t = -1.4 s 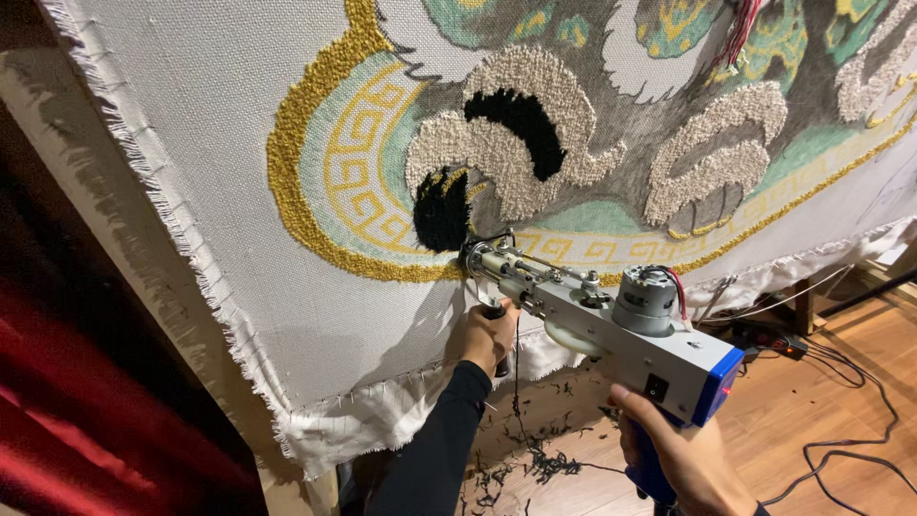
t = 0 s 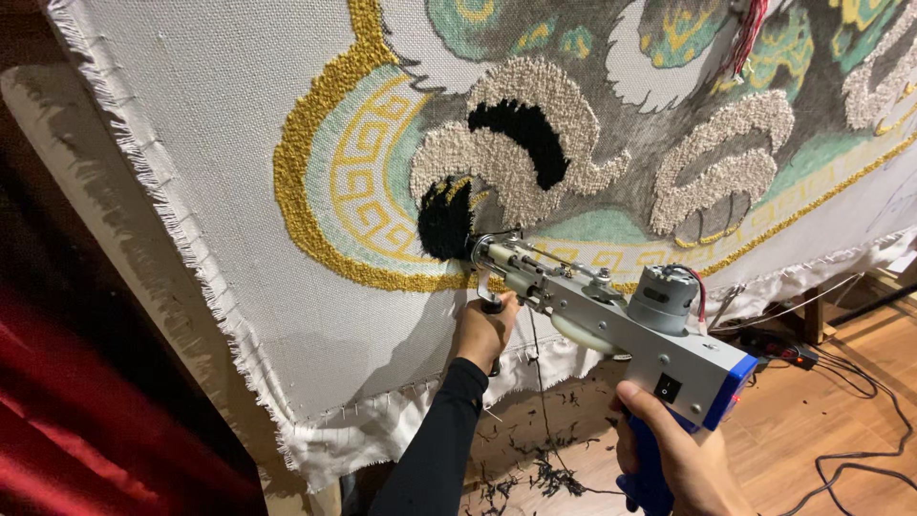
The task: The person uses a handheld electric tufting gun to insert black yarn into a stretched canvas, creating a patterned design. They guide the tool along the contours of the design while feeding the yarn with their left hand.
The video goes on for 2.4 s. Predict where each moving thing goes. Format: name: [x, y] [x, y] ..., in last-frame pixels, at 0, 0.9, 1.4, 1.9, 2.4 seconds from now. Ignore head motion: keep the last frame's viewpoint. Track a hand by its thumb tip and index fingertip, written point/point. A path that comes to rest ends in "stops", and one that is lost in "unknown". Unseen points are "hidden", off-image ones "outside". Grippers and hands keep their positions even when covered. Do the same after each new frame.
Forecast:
silver and blue tufting gun: [630, 335] [631, 329] [654, 336] [729, 355] [752, 356]
left hand: [515, 301]/[512, 297] [513, 294]/[506, 310] [532, 306]/[535, 298] [571, 321]/[573, 314] [580, 319]/[573, 324]
right hand: [621, 380]/[620, 407] [619, 381]/[624, 394] [651, 392]/[642, 397] [748, 413]/[703, 403] [782, 424]/[718, 405]

